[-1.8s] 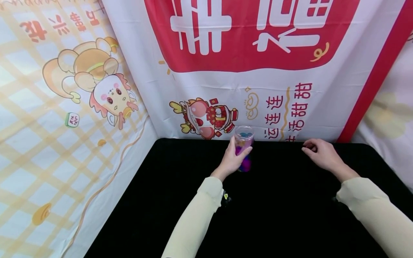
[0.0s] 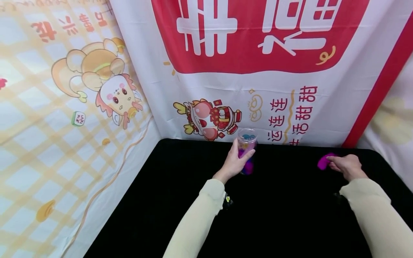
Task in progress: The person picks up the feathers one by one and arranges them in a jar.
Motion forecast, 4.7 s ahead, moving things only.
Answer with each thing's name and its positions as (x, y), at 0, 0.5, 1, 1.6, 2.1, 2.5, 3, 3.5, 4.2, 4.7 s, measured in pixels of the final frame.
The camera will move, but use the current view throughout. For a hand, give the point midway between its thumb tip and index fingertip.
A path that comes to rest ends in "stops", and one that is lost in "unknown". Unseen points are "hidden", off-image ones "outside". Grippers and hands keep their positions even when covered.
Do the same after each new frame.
magenta feather: (326, 160) (327, 158) (325, 157) (316, 154) (311, 151) (308, 149) (306, 147) (302, 143) (292, 136) (286, 131)
right hand: (324, 158) (320, 159) (321, 157) (309, 153) (304, 152) (302, 152) (295, 148) (291, 145) (283, 139) (277, 133)

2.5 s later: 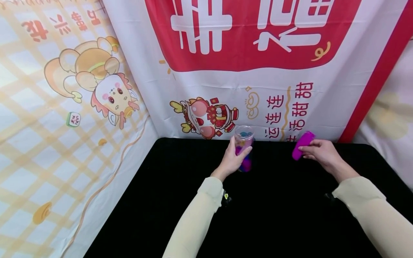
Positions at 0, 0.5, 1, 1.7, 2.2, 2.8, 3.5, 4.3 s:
magenta feather: (303, 145) (300, 142) (296, 138) (287, 132) (281, 127) (272, 121) (255, 116) (246, 122)
right hand: (299, 149) (292, 145) (287, 141) (280, 136) (273, 130) (264, 126) (248, 120) (242, 129)

